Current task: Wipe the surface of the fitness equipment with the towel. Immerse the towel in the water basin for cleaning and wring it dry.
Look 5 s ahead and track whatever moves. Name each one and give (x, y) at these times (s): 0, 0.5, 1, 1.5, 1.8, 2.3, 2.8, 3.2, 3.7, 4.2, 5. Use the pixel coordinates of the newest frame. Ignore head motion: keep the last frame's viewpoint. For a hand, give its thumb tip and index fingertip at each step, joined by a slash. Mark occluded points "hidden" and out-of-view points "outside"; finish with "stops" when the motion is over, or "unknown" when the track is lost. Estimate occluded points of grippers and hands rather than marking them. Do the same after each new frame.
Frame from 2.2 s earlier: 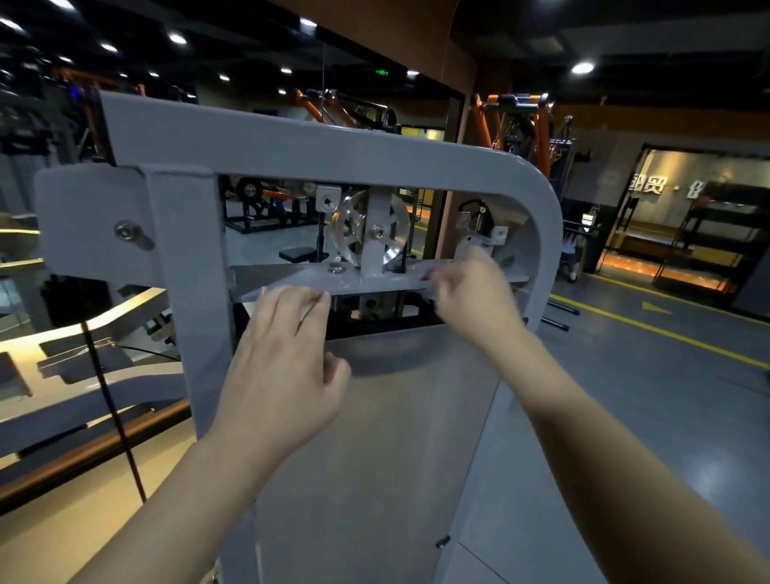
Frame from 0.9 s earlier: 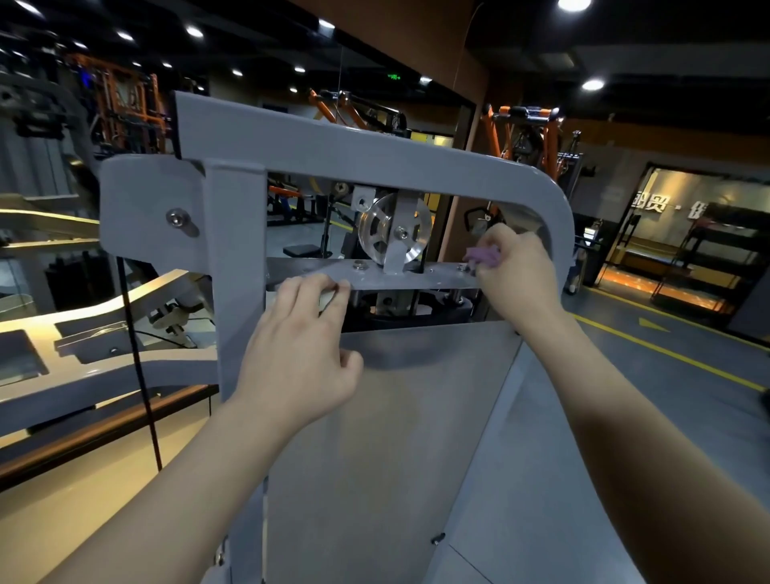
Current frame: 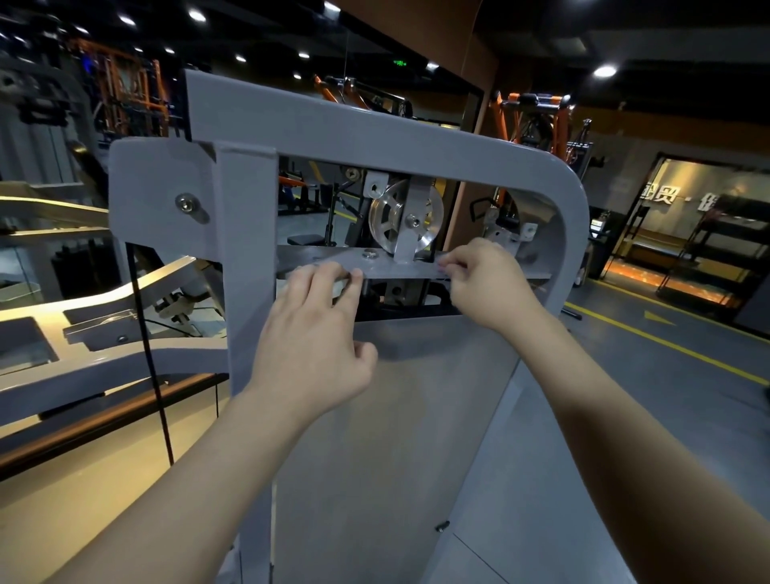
small purple towel: (445, 267) (464, 273) (389, 261) (355, 260) (300, 283) outside outside outside outside outside outside
left hand: (358, 342)/(345, 275) (356, 341)/(347, 276) (263, 342)/(271, 318) (244, 361)/(253, 332) (234, 364)/(248, 340) outside outside outside outside outside outside
right hand: (454, 261)/(438, 262) (478, 269)/(455, 262) (402, 265)/(388, 267) (365, 258)/(350, 261) (317, 284)/(295, 273) outside outside outside outside outside outside

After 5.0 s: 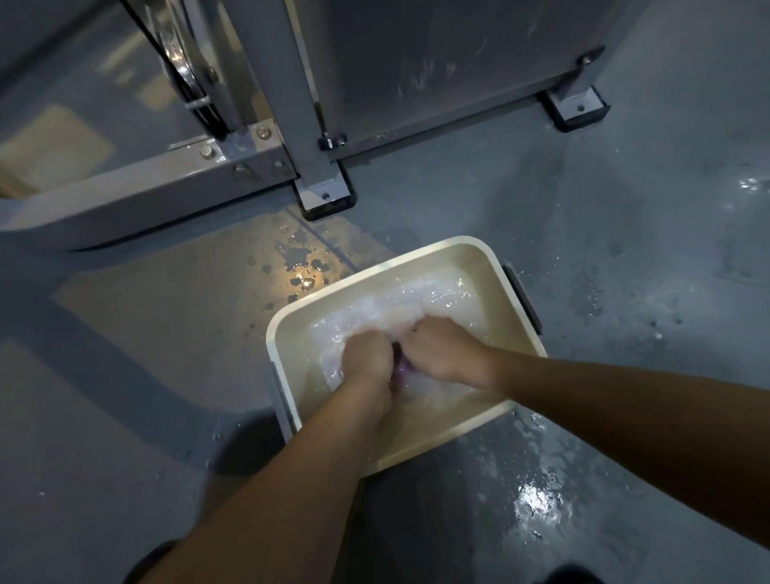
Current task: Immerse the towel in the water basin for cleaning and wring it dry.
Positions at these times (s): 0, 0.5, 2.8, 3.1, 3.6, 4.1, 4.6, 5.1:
small purple towel: (398, 365) (399, 355) (408, 355) (409, 349) (397, 356) (414, 343) (403, 336) (374, 380)
left hand: (387, 335)/(402, 346) (392, 326)/(403, 339) (401, 315)/(416, 325) (415, 304)/(428, 323) (393, 331)/(411, 339) (382, 312)/(399, 317) (384, 311)/(408, 329) (375, 320)/(392, 343)
right hand: (399, 331)/(403, 363) (406, 306)/(397, 355) (410, 305)/(408, 351) (410, 291)/(410, 328) (420, 346)/(413, 350) (407, 319)/(405, 348) (401, 317)/(415, 333) (366, 342)/(376, 385)

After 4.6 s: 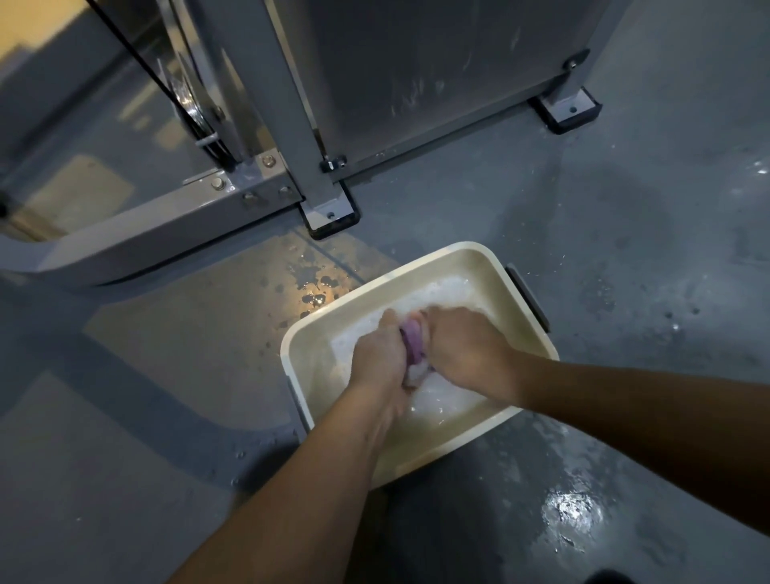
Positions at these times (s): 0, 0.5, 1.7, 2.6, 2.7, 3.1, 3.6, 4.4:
small purple towel: (413, 342) (386, 386) (387, 397) (407, 378) (405, 369) (401, 383) (422, 346) (505, 298)
left hand: (392, 320)/(416, 335) (383, 329)/(401, 350) (368, 348)/(395, 361) (409, 304)/(435, 332) (403, 298)/(420, 345) (380, 307)/(402, 345) (431, 277)/(450, 312) (468, 314)/(450, 303)
right hand: (409, 324)/(423, 339) (375, 349)/(387, 391) (358, 350)/(371, 392) (415, 339)/(424, 341) (418, 317)/(416, 324) (439, 314)/(433, 330) (433, 296)/(439, 318) (546, 288)/(551, 286)

